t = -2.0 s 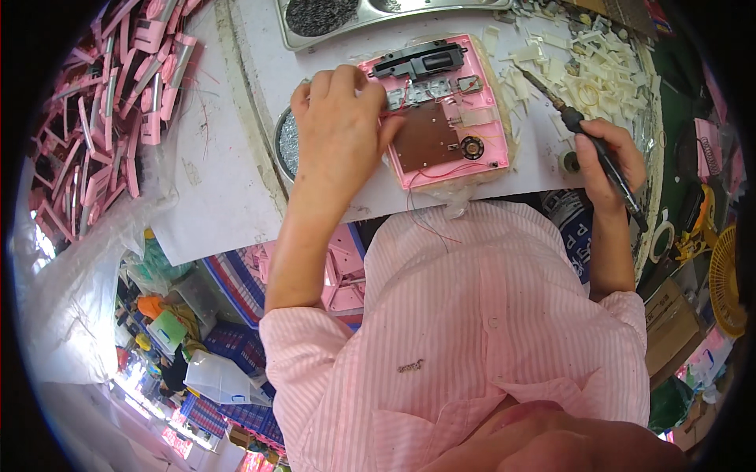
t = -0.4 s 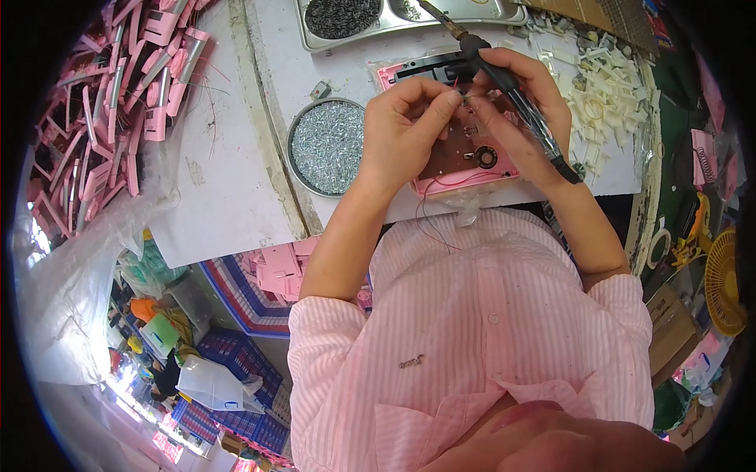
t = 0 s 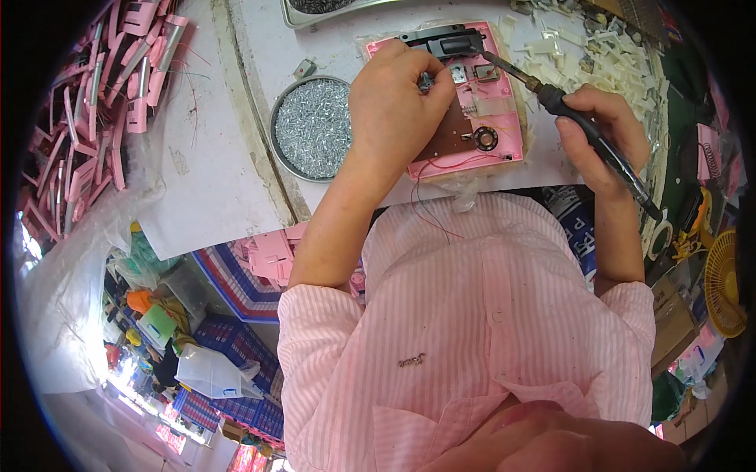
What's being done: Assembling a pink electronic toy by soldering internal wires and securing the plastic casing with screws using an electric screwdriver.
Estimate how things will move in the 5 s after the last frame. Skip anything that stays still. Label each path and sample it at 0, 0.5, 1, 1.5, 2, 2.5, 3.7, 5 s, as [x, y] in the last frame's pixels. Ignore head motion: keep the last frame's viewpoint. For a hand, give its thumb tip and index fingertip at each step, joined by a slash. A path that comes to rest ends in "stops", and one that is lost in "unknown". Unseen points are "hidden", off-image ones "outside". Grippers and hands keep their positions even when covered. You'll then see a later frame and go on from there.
black soldering iron: [574, 120] [553, 118] [553, 117] [553, 116] [556, 120] [550, 114] [571, 121] [560, 114]
right hand: [557, 122]/[567, 94] [535, 125]/[541, 97] [533, 125]/[540, 100] [531, 123]/[536, 97] [539, 124]/[540, 106] [536, 119]/[533, 97] [552, 124]/[558, 105] [539, 116]/[539, 94]

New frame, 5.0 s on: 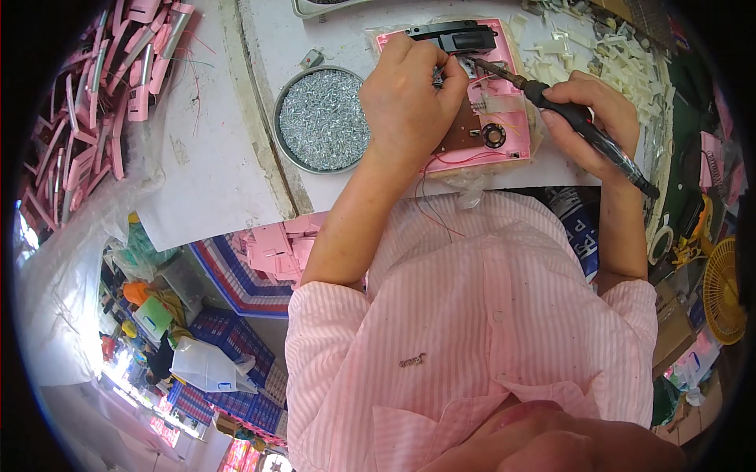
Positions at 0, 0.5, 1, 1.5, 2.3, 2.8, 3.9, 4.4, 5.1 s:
black soldering iron: [569, 113] [579, 116] [602, 122] [594, 124] [562, 108] [564, 110] [590, 118] [588, 117] [561, 110]
short red and black wire pair: [455, 58] [454, 56] [431, 61] [447, 59] stops
left hand: [450, 59]/[440, 63] [449, 63]/[439, 65] [439, 72]/[424, 63] [449, 68]/[439, 65] stops
right hand: [547, 115]/[549, 93] [561, 117]/[565, 98] [588, 128]/[597, 107] [579, 127]/[587, 108] [542, 108]/[539, 86] [542, 110]/[542, 87] [571, 120]/[577, 99] [569, 120]/[576, 99] [541, 110]/[541, 88]

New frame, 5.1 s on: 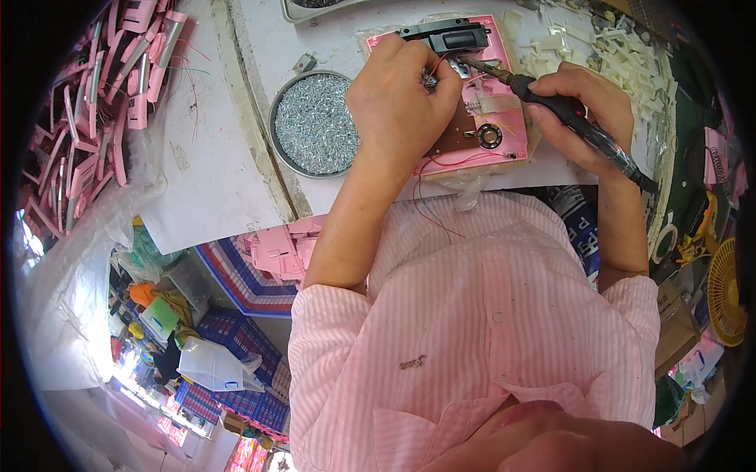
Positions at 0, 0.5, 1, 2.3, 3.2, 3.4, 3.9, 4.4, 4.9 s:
black soldering iron: [558, 109] [555, 107] [557, 108] [583, 112] [590, 115] [593, 118] [593, 115] [612, 115] [631, 147]
left hand: [440, 64]/[430, 70] [440, 64]/[428, 71] [440, 63]/[430, 69] [441, 63]/[429, 70] [441, 63]/[429, 70] [441, 64]/[430, 70] [440, 65]/[429, 67] [476, 111]/[470, 95] [498, 123]/[502, 111]
right hand: [537, 109]/[536, 86] [536, 107]/[535, 84] [537, 107]/[537, 87] [564, 114]/[568, 92] [572, 117]/[578, 95] [575, 121]/[582, 97] [578, 118]/[584, 94] [601, 123]/[612, 100] [616, 150]/[630, 131]

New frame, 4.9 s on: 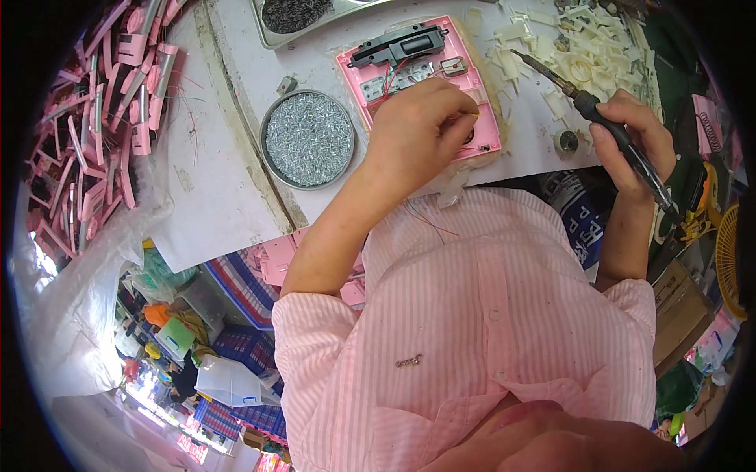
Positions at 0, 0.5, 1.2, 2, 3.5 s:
black soldering iron: [605, 120] [581, 151] [558, 149] [581, 146] [564, 152]
left hand: [469, 119]/[471, 107] [461, 120]/[457, 113] [458, 116]/[456, 111] [461, 124]/[461, 115] [456, 130]/[464, 124]
right hand: [590, 127]/[600, 104] [575, 161]/[579, 139] [547, 153]/[548, 136] [575, 153]/[574, 130] [544, 157]/[547, 138]

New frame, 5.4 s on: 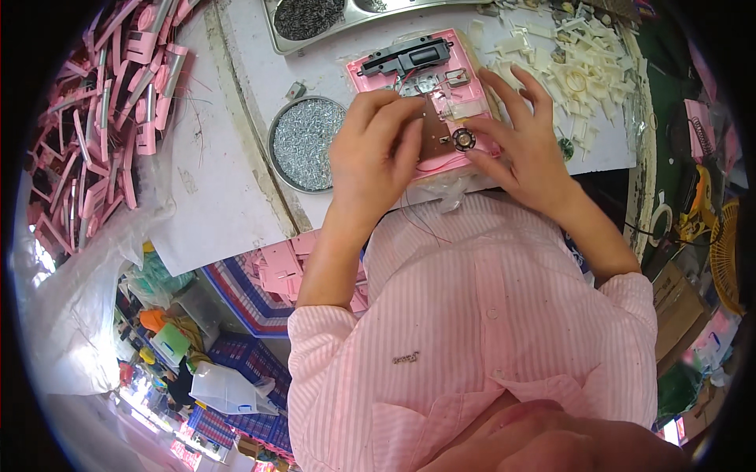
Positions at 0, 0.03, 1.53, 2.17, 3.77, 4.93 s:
pink plastic back cover: hidden hidden hidden hidden [686, 61] [422, 107]
left hand: [414, 120]/[418, 102] [424, 118]/[430, 99] [452, 135]/[459, 94] [421, 156]/[451, 101] [435, 155]/[459, 95] [410, 145]/[363, 101]
right hand: [475, 149]/[472, 122] [475, 151]/[473, 124] [479, 72]/[480, 70] [470, 79]/[479, 79] unknown

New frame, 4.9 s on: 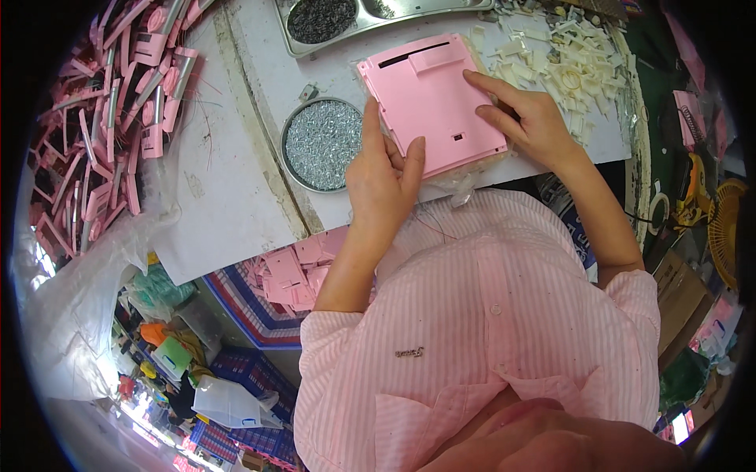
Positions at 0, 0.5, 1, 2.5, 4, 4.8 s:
grey electric screwdriver: hidden hidden hidden [622, 152] [654, 163] [599, 63]
left hand: [421, 143]/[375, 101] [370, 150]/[351, 129] [329, 130]/[320, 140] [320, 133]/[315, 141] [493, 174]/[494, 163] [471, 124]/[473, 117]
right hand: [482, 110]/[469, 73] [535, 25]/[524, 4] unknown

